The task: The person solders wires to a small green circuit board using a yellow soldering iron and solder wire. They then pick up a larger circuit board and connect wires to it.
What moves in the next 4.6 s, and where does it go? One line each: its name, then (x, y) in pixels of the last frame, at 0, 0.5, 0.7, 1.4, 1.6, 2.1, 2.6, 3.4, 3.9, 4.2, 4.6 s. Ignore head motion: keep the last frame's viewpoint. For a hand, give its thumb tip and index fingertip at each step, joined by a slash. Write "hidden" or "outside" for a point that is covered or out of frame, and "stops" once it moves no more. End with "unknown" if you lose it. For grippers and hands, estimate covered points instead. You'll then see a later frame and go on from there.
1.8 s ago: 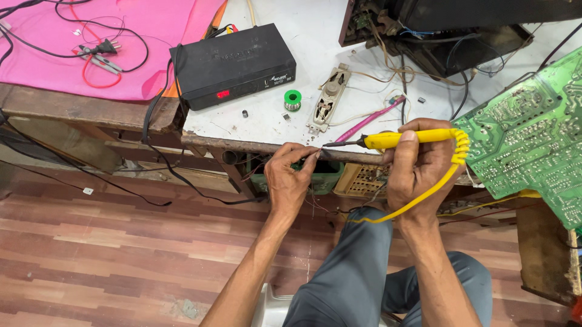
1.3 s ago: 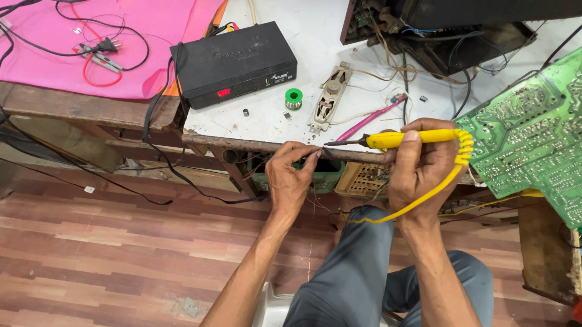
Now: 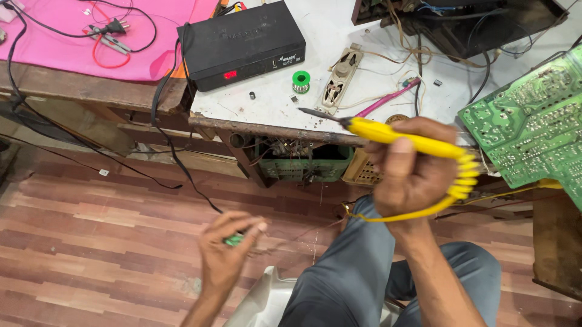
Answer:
yellow soldering iron: (387, 134) (267, 177) (247, 166) (243, 156) stops
small green circuit board with wires: (235, 239) (302, 301) (298, 326) (308, 232) (355, 218) (431, 231) (450, 231) (445, 218) (448, 212) (459, 215) (446, 214)
left hand: (260, 228)/(261, 220) (336, 307)/(340, 296) (334, 326)/(337, 317) (336, 223)/(337, 215) (387, 217)/(389, 210) (452, 269)/(442, 193) (458, 227)/(445, 225) (440, 230)/(436, 224) (431, 226)/(429, 211) (432, 227)/(431, 212) (428, 224)/(424, 217)
right hand: (395, 141)/(397, 135) (269, 185)/(268, 171) (249, 178)/(247, 163) (336, 178)/(325, 161) (398, 223)/(395, 192) (456, 242)/(459, 229) (458, 252)/(477, 246) (448, 235)/(469, 213) stops

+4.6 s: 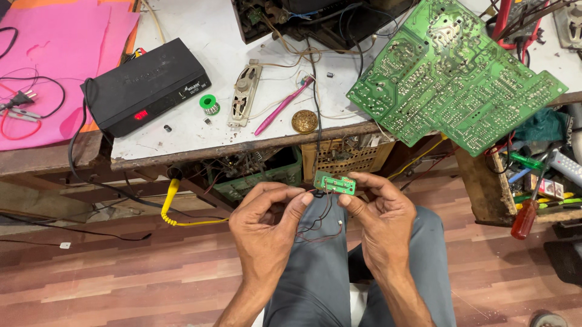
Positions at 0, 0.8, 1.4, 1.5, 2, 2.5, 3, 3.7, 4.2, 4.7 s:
small green circuit board with wires: (335, 183) (333, 188) (334, 185) (334, 186) (332, 186) (329, 189) (328, 191) (325, 192) (316, 191) (249, 259)
left hand: (306, 196)/(303, 192) (295, 192)/(298, 190) (311, 196)/(314, 190) (312, 196)/(316, 189) (311, 192)/(314, 185) (298, 189)/(302, 184) (305, 190)/(310, 186) (306, 190)/(312, 188) (294, 191)/(301, 186) (218, 262)/(226, 256)
right hand: (342, 199)/(354, 174) (340, 202)/(352, 179) (341, 200)/(351, 178) (342, 200)/(349, 179) (344, 195)/(345, 180) (338, 204)/(347, 178) (336, 204)/(345, 179) (333, 207)/(343, 179) (333, 201)/(336, 177) (198, 199)/(187, 183)

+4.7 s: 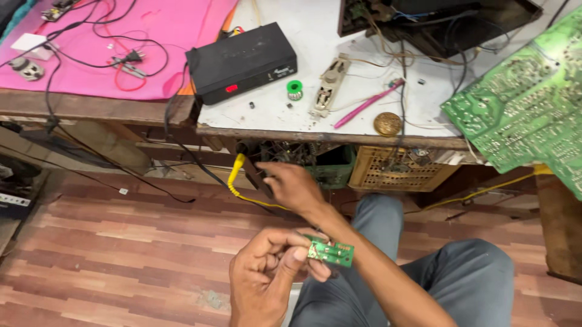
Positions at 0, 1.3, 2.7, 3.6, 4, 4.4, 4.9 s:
yellow soldering iron: (238, 163) (411, 198) (381, 209) (374, 210) (374, 210) (383, 210) (386, 210)
small green circuit board with wires: (330, 252) (325, 150) (327, 154) (327, 154) (327, 154) (326, 152) (321, 150)
left hand: (300, 247)/(306, 243) (309, 151)/(314, 148) (314, 157)/(317, 156) (313, 157)/(317, 155) (312, 156)/(317, 155) (314, 155)/(318, 151) (315, 156)/(315, 150)
right hand: (265, 181)/(259, 164) (442, 216)/(430, 201) (399, 217)/(391, 206) (387, 218)/(382, 206) (387, 218)/(383, 206) (401, 220)/(394, 207) (402, 221)/(395, 208)

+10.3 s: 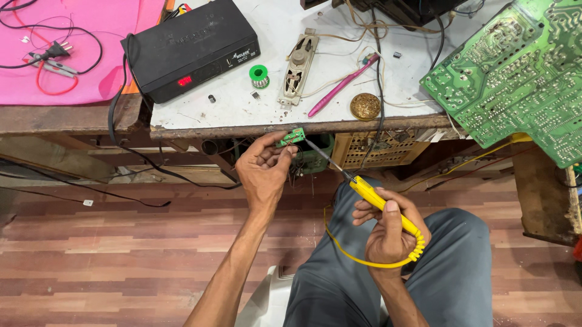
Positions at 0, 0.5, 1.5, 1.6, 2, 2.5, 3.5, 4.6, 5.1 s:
yellow soldering iron: (368, 193) (363, 198) (356, 199) (356, 199) (355, 200) (354, 199) (359, 201) (397, 194) (394, 195)
small green circuit board with wires: (291, 137) (291, 137) (291, 137) (291, 137) (291, 138) (290, 137) (289, 139) (297, 159) (323, 204)
left hand: (287, 149)/(283, 132) (285, 146)/(280, 130) (281, 144)/(281, 130) (281, 144)/(281, 130) (281, 144)/(281, 130) (281, 144)/(281, 130) (287, 147)/(280, 130) (290, 166)/(288, 147) (308, 208)/(308, 190)
right hand: (394, 203)/(381, 190) (382, 207)/(374, 194) (372, 207)/(364, 196) (371, 208)/(364, 196) (369, 207)/(362, 196) (370, 207)/(362, 196) (374, 209)/(367, 197) (416, 214)/(413, 198) (408, 219)/(406, 198)

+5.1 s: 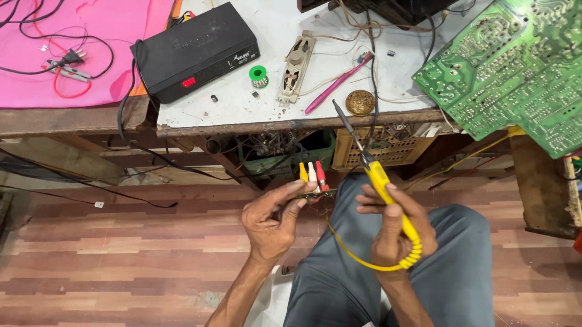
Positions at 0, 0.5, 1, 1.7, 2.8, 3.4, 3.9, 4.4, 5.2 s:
yellow soldering iron: (382, 183) (384, 187) (386, 188) (414, 190) (396, 193) (396, 191) (394, 190) stops
small green circuit board with wires: (316, 193) (340, 202) (342, 201) (336, 197) (342, 211) (341, 207) (341, 203) stops
left hand: (302, 198)/(300, 180) (325, 212)/(321, 188) (327, 212)/(325, 190) (323, 208)/(318, 184) (328, 221)/(328, 205) (336, 223)/(325, 193) (343, 222)/(329, 190) (339, 217)/(327, 189) (333, 213)/(322, 186)
right hand: (394, 205)/(393, 186) (390, 215)/(388, 191) (393, 216)/(392, 192) (434, 219)/(431, 186) (394, 214)/(401, 203) (392, 211)/(400, 201) stops

